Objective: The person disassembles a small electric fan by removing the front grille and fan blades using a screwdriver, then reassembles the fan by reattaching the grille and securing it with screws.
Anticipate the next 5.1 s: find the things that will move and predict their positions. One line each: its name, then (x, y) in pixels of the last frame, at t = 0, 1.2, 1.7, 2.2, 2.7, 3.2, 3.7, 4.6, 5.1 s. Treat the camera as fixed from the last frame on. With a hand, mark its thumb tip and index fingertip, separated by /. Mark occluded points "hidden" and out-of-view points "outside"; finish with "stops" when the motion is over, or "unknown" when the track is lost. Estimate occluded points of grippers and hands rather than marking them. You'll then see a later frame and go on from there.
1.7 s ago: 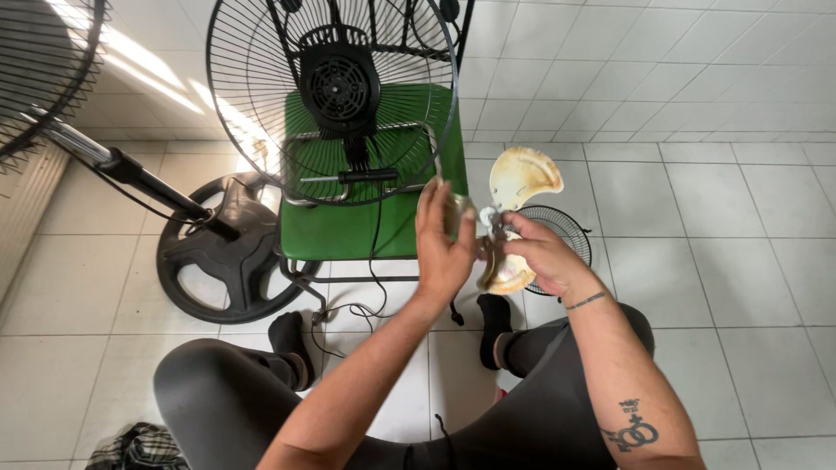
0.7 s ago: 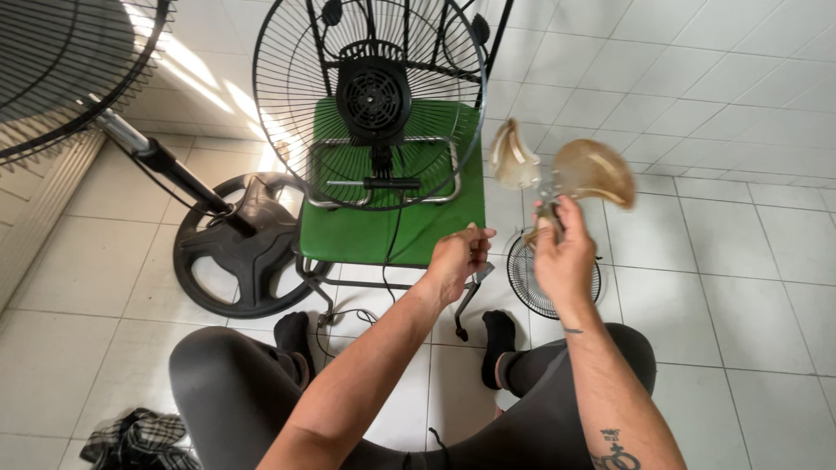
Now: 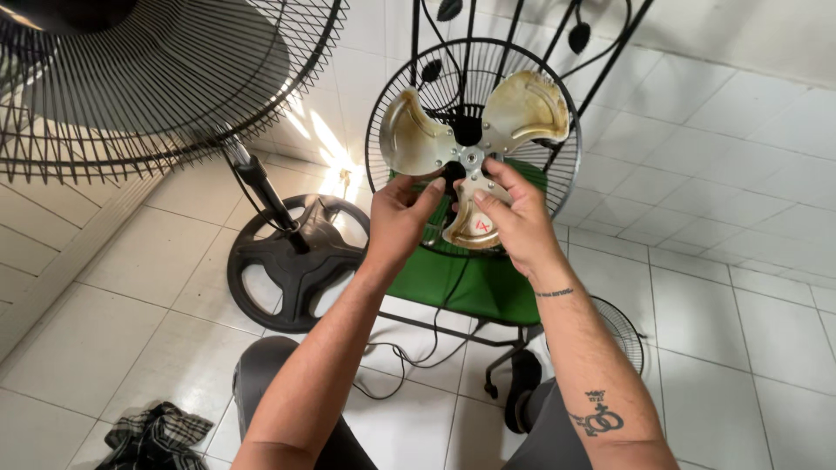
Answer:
black-handled screwdriver: (461, 221) (461, 221) (461, 221) (461, 221) (461, 221) hidden hidden (515, 214) (527, 198)
left hand: (439, 183)/(440, 172) (454, 159)/(455, 144) (460, 153)/(457, 150) (448, 163)/(444, 152) (452, 170)/(436, 167) (454, 171)/(436, 177) (404, 184)/(411, 162) (413, 190)/(407, 156) (421, 198)/(406, 186)
right hand: (477, 193)/(473, 161) (470, 188)/(469, 162) (475, 182)/(500, 160) (486, 193)/(515, 162) (511, 180)/(541, 148) (483, 217)/(496, 198) (470, 242)/(480, 225) (547, 232)/(561, 208) (553, 213)/(567, 198)

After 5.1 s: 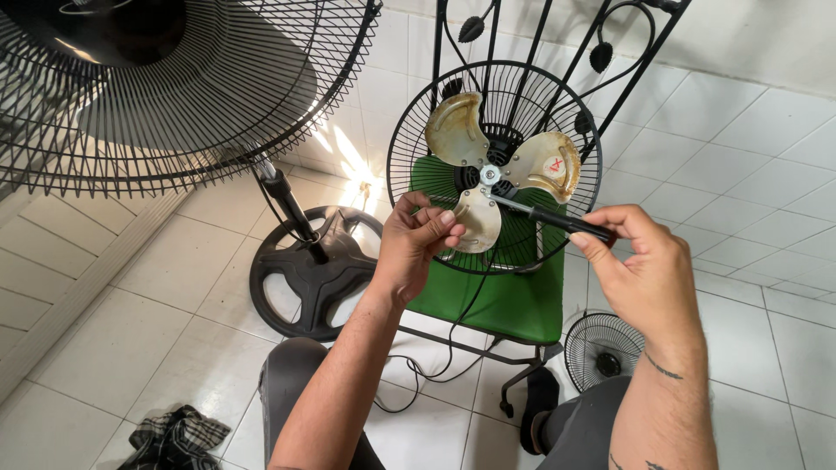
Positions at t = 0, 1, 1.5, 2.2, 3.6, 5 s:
three-blade metal fan propeller: (490, 174) (490, 174) (490, 174) (490, 174) (470, 170) (467, 173)
black-handled screwdriver: (551, 218) (520, 230) (516, 248) (493, 266) (543, 238) (538, 240)
left hand: (445, 213)/(431, 201) (442, 213)/(436, 186) (458, 225)/(455, 194) (450, 228)/(443, 194) (481, 233)/(433, 184) (460, 232)/(434, 189)
right hand: (577, 234)/(592, 219) (541, 248)/(555, 227) (526, 262)/(521, 242) (481, 274)/(481, 227) (529, 236)/(534, 196) (526, 242)/(528, 200)

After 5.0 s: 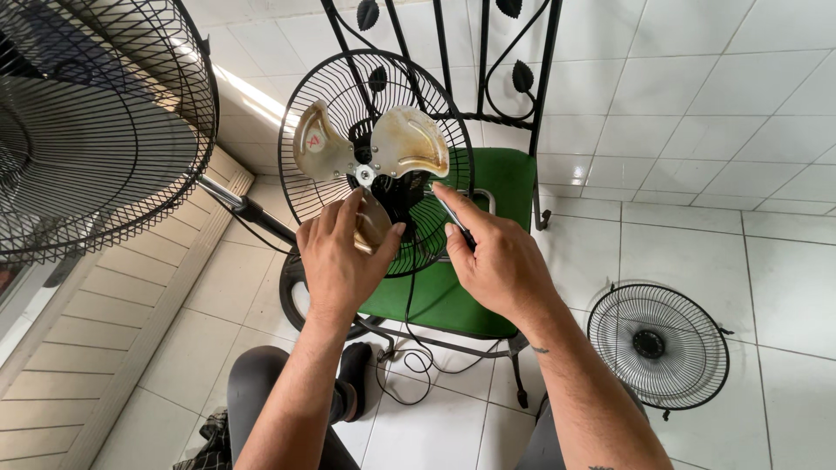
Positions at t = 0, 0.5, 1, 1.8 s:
black-handled screwdriver: (458, 225) (456, 228) (459, 230) (487, 273)
left hand: (397, 229)/(356, 194) (412, 232)/(362, 196) (410, 228)/(373, 198) (427, 255)/(427, 242)
right hand: (446, 230)/(436, 184) (443, 233)/(434, 184) (448, 233)/(436, 186) (468, 267)/(441, 246)

